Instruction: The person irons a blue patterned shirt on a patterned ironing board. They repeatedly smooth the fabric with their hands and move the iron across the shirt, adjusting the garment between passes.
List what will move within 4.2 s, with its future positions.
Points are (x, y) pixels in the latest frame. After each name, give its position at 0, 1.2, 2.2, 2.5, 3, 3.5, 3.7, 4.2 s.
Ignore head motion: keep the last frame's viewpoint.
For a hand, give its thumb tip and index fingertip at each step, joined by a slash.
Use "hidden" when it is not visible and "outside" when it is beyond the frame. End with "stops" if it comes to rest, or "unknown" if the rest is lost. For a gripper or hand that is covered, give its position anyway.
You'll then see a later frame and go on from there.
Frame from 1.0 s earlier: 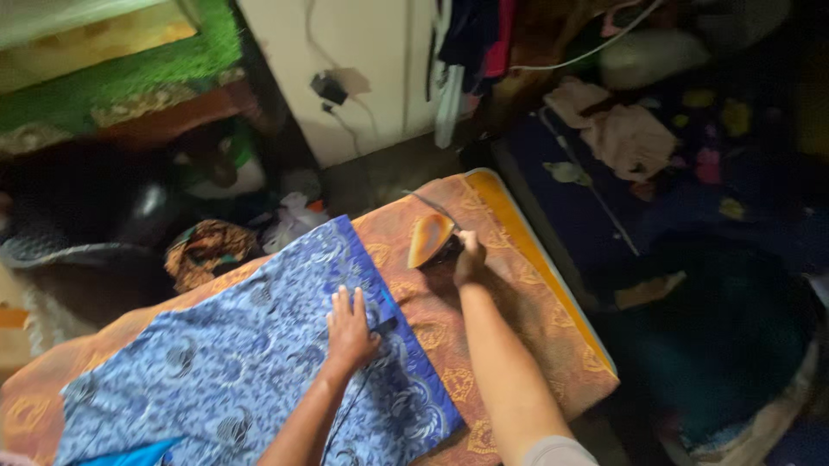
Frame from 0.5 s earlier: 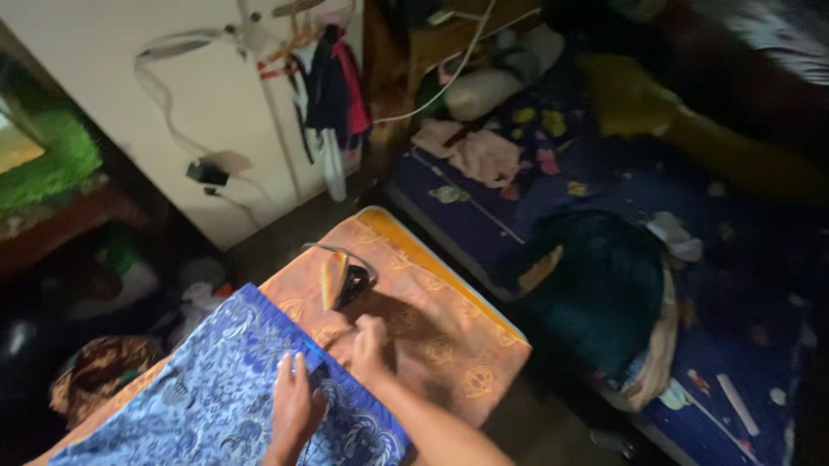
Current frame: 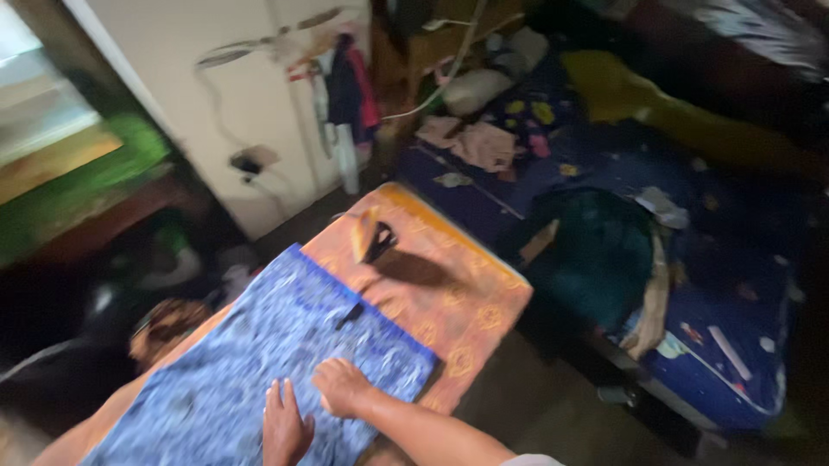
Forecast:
blue patterned shirt: (253, 375) (305, 369) (291, 396) (278, 389) (274, 367) (294, 351) (293, 353) (280, 332)
left hand: (311, 416)/(285, 378) outside outside outside outside outside/(155, 454) (133, 459)/(126, 444) (143, 454)/(129, 448)
right hand: (323, 396)/(317, 383) outside outside/(294, 459) outside outside (263, 392)/(266, 376) (257, 399)/(252, 385) (207, 394)/(198, 395)

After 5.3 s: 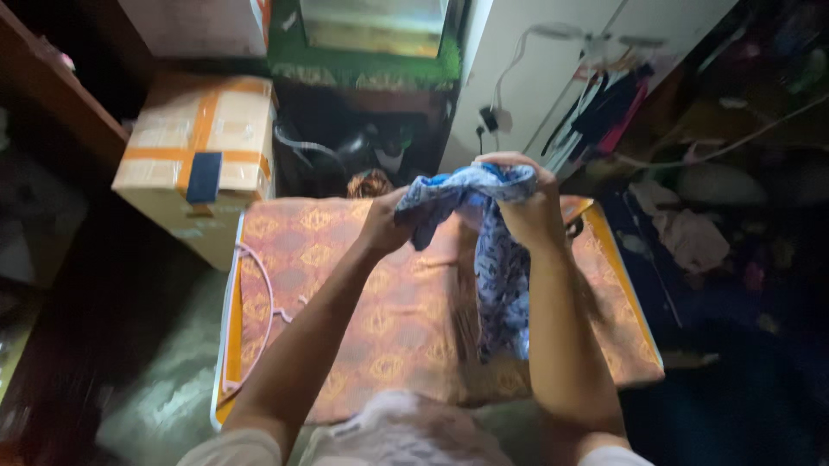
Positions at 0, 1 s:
blue patterned shirt: (486, 227) (417, 245)
left hand: (429, 204)/(429, 197) (344, 201)/(365, 201)
right hand: (486, 177)/(483, 163) (454, 171)/(473, 162)

